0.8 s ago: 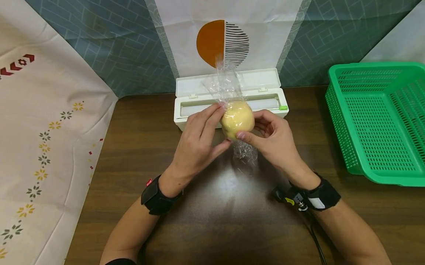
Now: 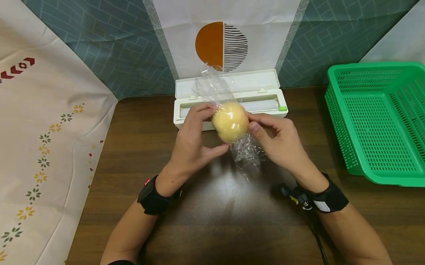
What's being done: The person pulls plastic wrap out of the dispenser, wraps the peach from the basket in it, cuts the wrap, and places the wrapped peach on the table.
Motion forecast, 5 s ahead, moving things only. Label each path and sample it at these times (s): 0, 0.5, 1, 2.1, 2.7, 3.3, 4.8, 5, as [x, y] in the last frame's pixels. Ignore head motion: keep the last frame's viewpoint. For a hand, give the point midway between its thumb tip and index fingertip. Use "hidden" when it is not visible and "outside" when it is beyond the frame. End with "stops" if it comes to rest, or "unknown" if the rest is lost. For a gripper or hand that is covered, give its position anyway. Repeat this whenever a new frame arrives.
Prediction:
yellow and pink peach: [230, 122] [226, 123] [238, 134] [247, 147] [247, 149] [247, 153] [252, 159] [252, 158]
clear plastic wrap sheet: [231, 121] [234, 137] [246, 145] [255, 142] [250, 139] [247, 141] [255, 146] [255, 146]
left hand: [221, 126] [214, 131] [226, 143] [237, 152] [236, 155] [234, 158] [243, 161] [243, 159]

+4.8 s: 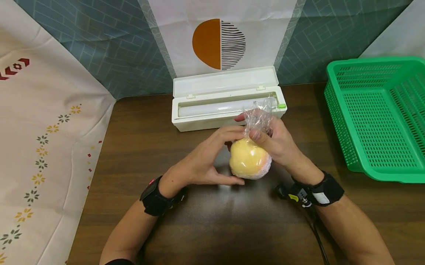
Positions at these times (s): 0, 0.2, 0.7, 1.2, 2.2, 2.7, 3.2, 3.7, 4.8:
yellow and pink peach: [250, 158] [250, 157] [250, 155] [244, 151] [241, 159] [244, 161] [247, 159] stops
clear plastic wrap sheet: [253, 145] [253, 144] [253, 143] [248, 139] [254, 167] [257, 167] [257, 162] [252, 157] [249, 158]
left hand: [241, 160] [242, 158] [241, 155] [236, 152] [231, 146] [236, 147] [239, 146] [241, 148] [240, 157]
right hand: [243, 126] [245, 125] [251, 121] [254, 117] [232, 158] [235, 171] [240, 167] [244, 165] [244, 151]

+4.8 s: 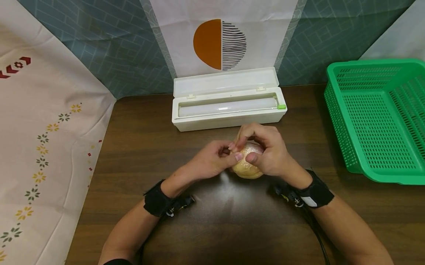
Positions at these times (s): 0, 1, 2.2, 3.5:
yellow and pink peach: [248, 160] [240, 144] [229, 130] [230, 142]
clear plastic wrap sheet: [248, 158] [240, 144] [229, 130] [230, 142]
left hand: [239, 157] [234, 144] [221, 132] [220, 144]
right hand: [244, 151] [251, 116] [232, 134] [231, 143]

